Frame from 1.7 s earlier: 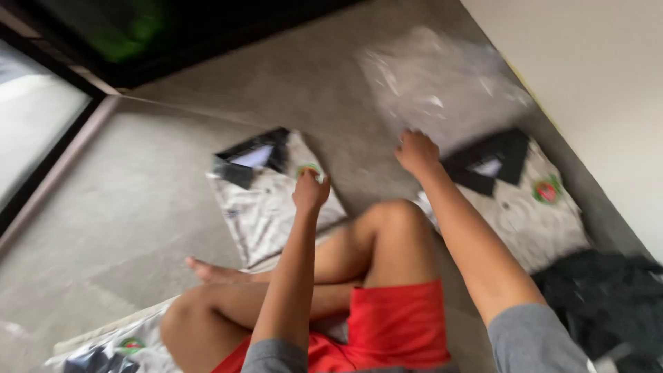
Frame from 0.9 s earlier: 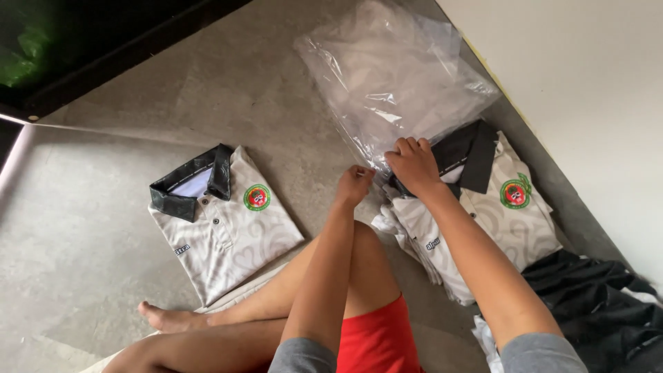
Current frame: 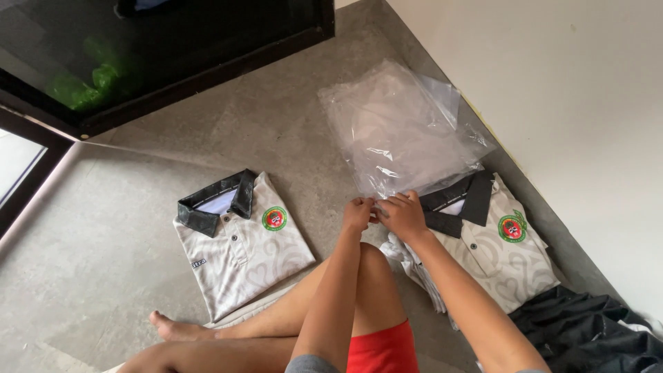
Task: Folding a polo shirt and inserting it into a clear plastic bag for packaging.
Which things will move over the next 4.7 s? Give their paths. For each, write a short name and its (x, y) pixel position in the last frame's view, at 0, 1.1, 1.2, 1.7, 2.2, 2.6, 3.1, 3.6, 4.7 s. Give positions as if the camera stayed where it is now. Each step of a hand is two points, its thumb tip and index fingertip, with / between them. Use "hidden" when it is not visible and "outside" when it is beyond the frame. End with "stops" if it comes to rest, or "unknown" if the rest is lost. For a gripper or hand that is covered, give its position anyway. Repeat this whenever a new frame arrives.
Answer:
clear plastic bag: (402, 133) (398, 140) (398, 138) (400, 137) (401, 139) (395, 139) (397, 146) (299, 171) (253, 196)
clear plastic bag: hidden hidden hidden hidden hidden hidden hidden (368, 151) (303, 127)
left hand: (370, 199)/(373, 204) (347, 198)/(351, 204) (347, 197)/(351, 204) (344, 198)/(349, 202) (348, 190)/(344, 193) (344, 190)/(345, 194) (357, 196)/(354, 197) (239, 233)/(238, 232) (206, 263)/(206, 264)
right hand: (375, 209)/(378, 204) (448, 177)/(453, 180) (453, 178)/(456, 180) (458, 177)/(463, 181) (466, 177)/(466, 180) (452, 187)/(453, 189) (463, 187)/(463, 189) (340, 209)/(344, 207) (298, 189)/(298, 205)

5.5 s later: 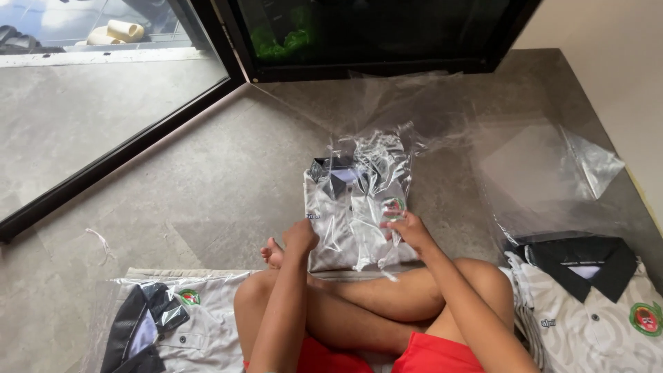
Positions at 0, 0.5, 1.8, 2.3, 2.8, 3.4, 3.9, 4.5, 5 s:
clear plastic bag: (363, 202) (347, 224) (362, 237) (350, 248) (316, 258) (342, 252) (343, 256) (356, 269) (372, 273)
clear plastic bag: (409, 114) (409, 114) (443, 130) (451, 141) (515, 192) (496, 198) (502, 210) (575, 245) (648, 296)
left hand: (311, 236)/(309, 232) (320, 192)/(314, 189) (352, 204)/(349, 213) (315, 209)/(312, 211) (281, 227)/(269, 219) (414, 250)/(418, 223) (394, 230)/(383, 204) (393, 227)/(376, 204) (503, 276)/(511, 244)
right hand: (388, 224)/(389, 214) (389, 272)/(374, 253) (438, 131)/(437, 129) (490, 153)/(490, 151) (600, 244)/(587, 249) (464, 253)/(475, 248) (485, 245)/(489, 241) (608, 261)/(608, 250) outside

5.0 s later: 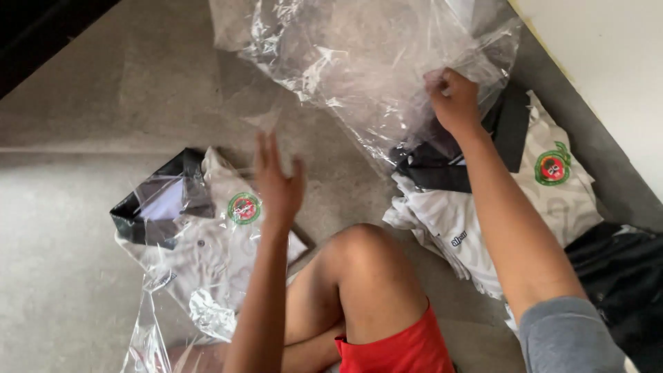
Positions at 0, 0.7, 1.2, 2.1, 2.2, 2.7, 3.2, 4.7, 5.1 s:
clear plastic bag: (197, 280) (197, 280) (180, 319) (211, 252) (214, 246) (212, 236) (194, 234) (147, 243) (125, 231)
clear plastic bag: (388, 73) (446, 85) (170, 173) stops
left hand: (298, 160)/(273, 130) (306, 128)/(279, 106) (173, 191)/(175, 175) (131, 310)/(133, 315) (128, 309)/(134, 317) (124, 314)/(121, 311) (93, 315)/(138, 306) (87, 344)/(96, 334) (92, 338)/(105, 323)
right hand: (432, 87)/(427, 81) (382, 112)/(385, 82) (258, 202)/(262, 178) (241, 141)/(242, 137) (241, 137)/(241, 133) (254, 118)/(254, 118) (256, 119)/(250, 119) (227, 316)/(217, 313) (209, 263)/(206, 262)

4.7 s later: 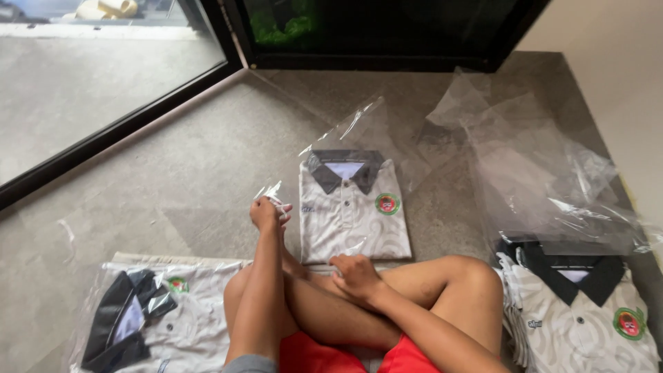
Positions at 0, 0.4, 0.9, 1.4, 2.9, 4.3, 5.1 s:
folded white polo shirt with black collar: (352, 207) (352, 207) (352, 207) (352, 207) (407, 205) (438, 213) (423, 205)
clear plastic bag: (342, 186) (347, 170) (330, 180) (343, 178) (308, 176) (303, 188) (298, 197)
left hand: (264, 199)/(268, 199) (266, 199)/(274, 199) (248, 197)/(249, 201) (324, 211)/(320, 188) (315, 208)/(302, 204) (319, 213)/(307, 201) (340, 225)/(332, 210)
right hand: (334, 275)/(332, 266) (370, 235)/(370, 233) (348, 257)/(351, 241) (378, 238)/(377, 217) (457, 215)/(462, 217) (415, 219)/(444, 207) (379, 229)/(383, 223)

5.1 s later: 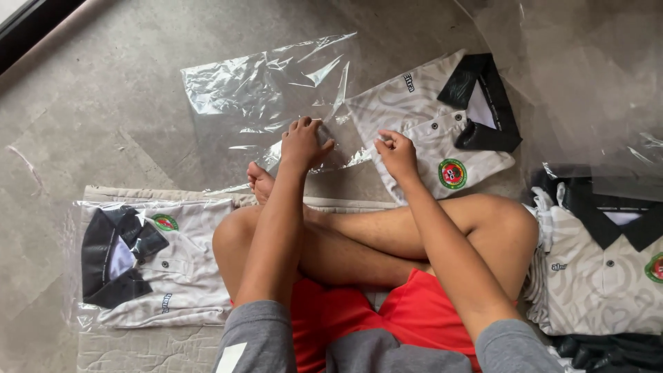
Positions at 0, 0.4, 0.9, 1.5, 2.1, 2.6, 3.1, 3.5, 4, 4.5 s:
clear plastic bag: (278, 112) (287, 113) (289, 116) (303, 107) (310, 104) (313, 104) (309, 103) (311, 107) (291, 120) (283, 137)
left hand: (332, 143)/(320, 125) (341, 134)/(333, 110) (352, 133)/(345, 111) (368, 140)/(364, 112) (364, 146)/(364, 111) (366, 148)/(365, 112) (365, 147)/(363, 109) (363, 149)/(363, 108) (347, 155)/(346, 112) (332, 163)/(315, 133)
right hand: (377, 143)/(380, 135) (376, 139)/(377, 137) (374, 145)/(375, 141) (391, 111)/(394, 110) (400, 104)/(399, 106) (399, 101)/(398, 105) (400, 107)/(402, 108) (396, 115)/(394, 119) (404, 133)/(404, 119) (406, 187)/(404, 144)

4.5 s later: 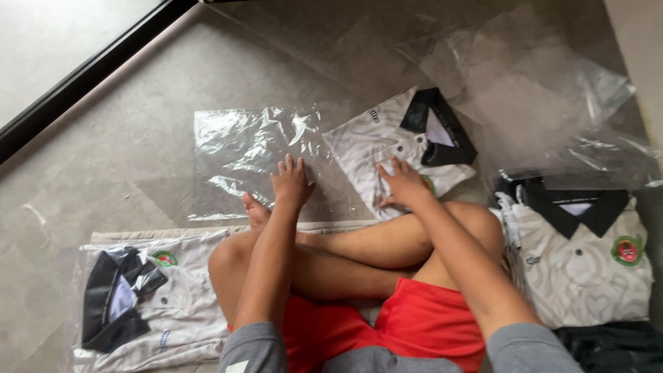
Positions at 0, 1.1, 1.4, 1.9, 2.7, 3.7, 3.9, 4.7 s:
folded white polo shirt with black collar: (402, 151) (406, 151) (409, 151) (412, 153) (408, 149) (450, 150) (456, 143) (428, 157)
clear plastic bag: (269, 163) (265, 146) (263, 147) (266, 150) (269, 148) (304, 142) stops
left hand: (314, 186)/(299, 159) (313, 182)/(291, 159) (314, 183)/(291, 161) (313, 184)/(292, 163) (312, 181)/(296, 163) (392, 193)/(382, 199) (404, 189)/(390, 196) (385, 173)/(382, 184)
right hand: (381, 205)/(378, 167) (372, 202)/(384, 161) (369, 194)/(388, 155) (370, 190)/(389, 153) (371, 186)/(385, 152) (407, 125)/(408, 109) (419, 114)/(422, 95) (414, 160)/(413, 143)

